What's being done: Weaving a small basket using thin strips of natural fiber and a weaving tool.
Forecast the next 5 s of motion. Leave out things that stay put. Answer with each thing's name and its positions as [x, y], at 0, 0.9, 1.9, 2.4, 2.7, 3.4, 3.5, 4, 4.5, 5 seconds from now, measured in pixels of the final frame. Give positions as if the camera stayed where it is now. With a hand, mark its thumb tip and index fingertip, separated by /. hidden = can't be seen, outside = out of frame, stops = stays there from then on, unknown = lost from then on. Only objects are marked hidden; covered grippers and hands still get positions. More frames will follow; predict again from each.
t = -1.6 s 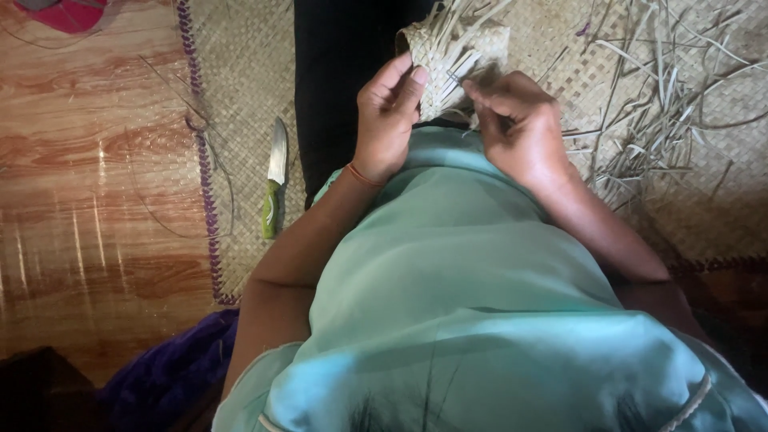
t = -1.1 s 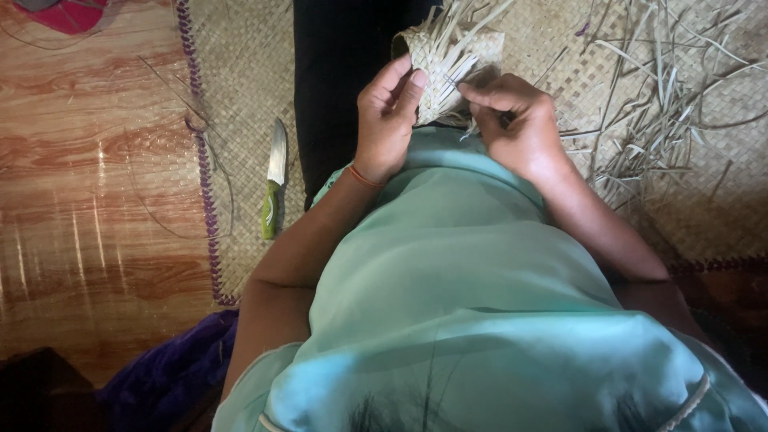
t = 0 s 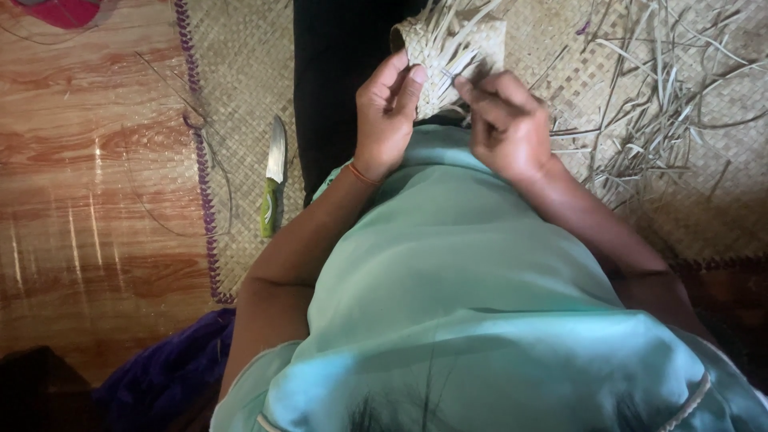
small woven fiber basket: [446, 62] [451, 66] [445, 75] [449, 75] [448, 82] [445, 88] [444, 89] [438, 88] stops
thin metal weaving tool: [454, 78] [454, 82] [477, 103] [493, 70] [493, 57] [483, 57] [482, 56] [479, 56] [465, 69] [480, 58]
left hand: [423, 76]/[423, 47] [426, 78]/[431, 74] [436, 90]/[438, 88] [431, 89]/[434, 78] [435, 94]/[440, 85] [433, 93]/[437, 86] [432, 93]/[436, 85] [431, 94]/[436, 89] [430, 94]/[434, 91] [429, 93]/[434, 82]
right hand: [481, 96]/[460, 84] [474, 96]/[462, 82] [473, 108]/[470, 94] [476, 77]/[477, 66] [475, 83]/[484, 73] [462, 93]/[468, 85] [463, 91]/[467, 85] [456, 93]/[463, 87] [452, 98]/[454, 95] [462, 92]/[466, 90]

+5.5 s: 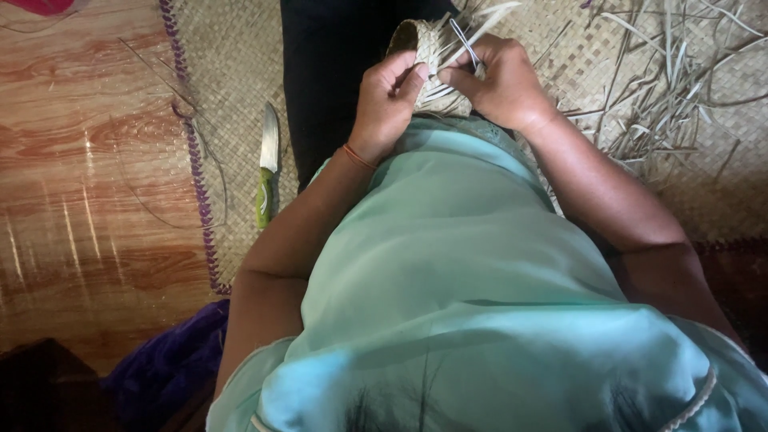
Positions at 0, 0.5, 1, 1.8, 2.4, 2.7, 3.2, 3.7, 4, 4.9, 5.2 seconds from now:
thin metal weaving tool: [466, 43] [473, 36] [482, 80] [419, 93] [463, 71] [460, 70] [454, 68] [451, 53] [466, 43] [478, 37] [452, 90]
left hand: [426, 75]/[430, 62] [428, 74]/[434, 64] [428, 68]/[435, 63] [430, 68]/[442, 60] [424, 67]/[439, 61] [431, 67]/[442, 72] [430, 67]/[439, 79] [427, 68]/[439, 65] [428, 71]/[438, 67] [420, 60]/[430, 53] [417, 58]/[426, 45]
right hand: [447, 78]/[454, 75] [460, 74]/[466, 74] [459, 89]/[460, 85] [462, 67]/[443, 50] [447, 79]/[444, 71] [465, 59]/[455, 56] [459, 73]/[457, 63] [453, 67]/[455, 65] [449, 76]/[452, 42] [485, 61]/[485, 41] [464, 102]/[460, 87]

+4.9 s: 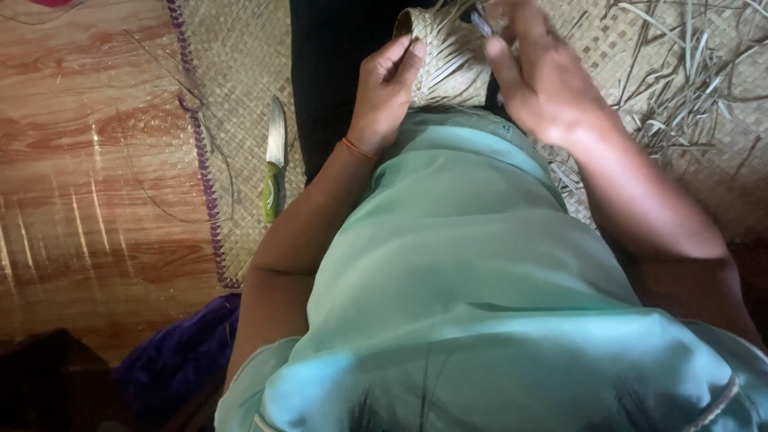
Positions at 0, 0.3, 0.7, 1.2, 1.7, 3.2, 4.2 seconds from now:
thin metal weaving tool: [482, 25] [456, 81] [453, 76] [452, 72] [450, 71] [477, 57] [476, 54]
left hand: [422, 51]/[433, 44] [419, 48]/[428, 35] [422, 51]/[433, 42] [421, 51]/[434, 41] [419, 53]/[432, 48] [429, 65]/[420, 40] [436, 71]/[434, 38]
right hand: [490, 51]/[490, 29] [468, 93]/[464, 78] [466, 89]/[460, 74] [466, 85]/[464, 81] [468, 87]/[459, 74] [472, 69]/[472, 57] [470, 70]/[471, 70]

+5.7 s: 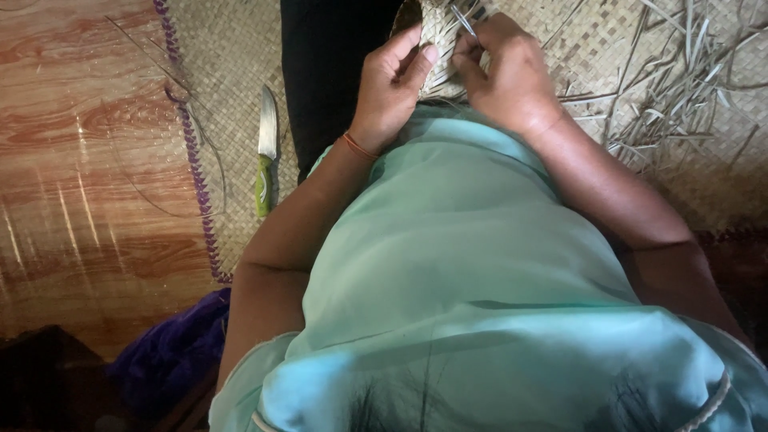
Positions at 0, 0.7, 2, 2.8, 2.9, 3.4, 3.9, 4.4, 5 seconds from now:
small woven fiber basket: [439, 48] [438, 47] [450, 41] [443, 39] [445, 43] [433, 39] [438, 40] [431, 37] [427, 37]
thin metal weaving tool: [464, 23] [458, 25] [446, 60] [441, 60] [440, 57] [443, 59] [442, 56] stops
left hand: [434, 56]/[436, 21] [433, 56]/[430, 23] [425, 44]/[427, 15] [418, 46]/[418, 17] stops
right hand: [466, 62]/[464, 57] [463, 63]/[459, 60] [469, 88]/[455, 68] [459, 77]/[448, 69] [449, 73]/[443, 72] [467, 78]/[452, 66] [461, 79]/[446, 65] stops

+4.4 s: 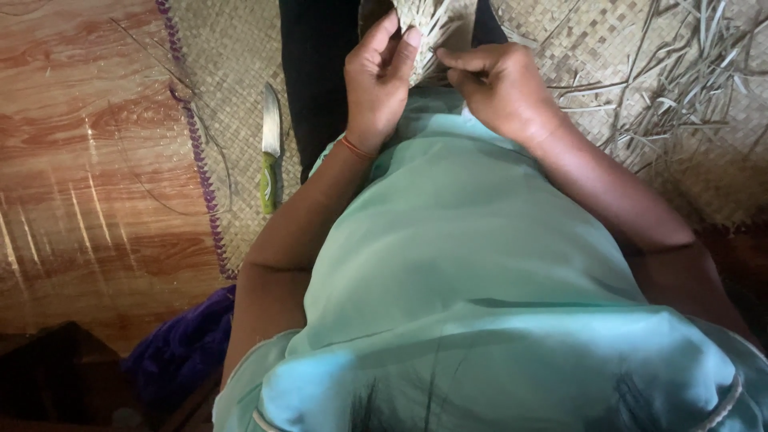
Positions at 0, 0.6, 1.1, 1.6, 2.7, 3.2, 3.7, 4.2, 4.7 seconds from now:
small woven fiber basket: [427, 30] [424, 30] [436, 32] [441, 32] [443, 35] [446, 45] [434, 41] stops
thin metal weaving tool: [436, 52] [435, 49] [433, 45] [436, 43] [433, 47] [492, 12] [460, 20] [455, 13] [466, 15]
left hand: [417, 41]/[410, 7] [420, 41]/[412, 9] [415, 35]/[415, 15] [410, 36]/[416, 14] [416, 39]/[418, 13] [430, 43]/[434, 14] [429, 47]/[432, 16] stops
right hand: [456, 76]/[442, 54] [457, 71]/[441, 56] [449, 67]/[436, 53] [460, 60]/[441, 54] [460, 60]/[440, 46] [473, 47]/[477, 20] [455, 48]/[456, 37] [459, 54]/[459, 46] [465, 52]/[460, 46]

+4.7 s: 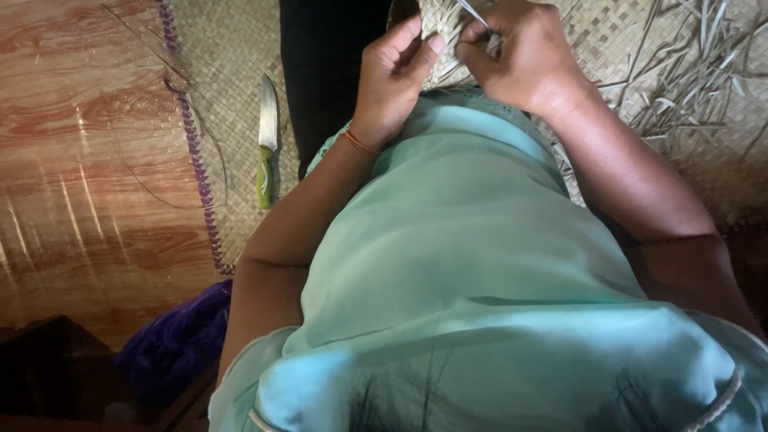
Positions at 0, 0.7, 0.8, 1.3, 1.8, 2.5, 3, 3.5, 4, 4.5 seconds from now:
thin metal weaving tool: [474, 13] [461, 22] [461, 25] [483, 18] [463, 23] [488, 15] [470, 29] [474, 50] [450, 48] [446, 45]
left hand: [440, 47]/[438, 10] [437, 45]/[437, 8] [436, 46]/[435, 10] [433, 43]/[437, 15] [431, 41]/[434, 12] [434, 43]/[439, 12] [431, 42]/[433, 7] [417, 29]/outside [415, 29]/outside [420, 31]/outside
right hand: [472, 50]/[467, 44] [466, 52]/[461, 50] [463, 52]/[460, 50] [465, 43]/[460, 39] [455, 53]/[454, 49] [466, 43]/[464, 39] [447, 48]/[449, 52] [493, 70]/[473, 62] [470, 66]/[460, 52] [461, 64]/[453, 51]

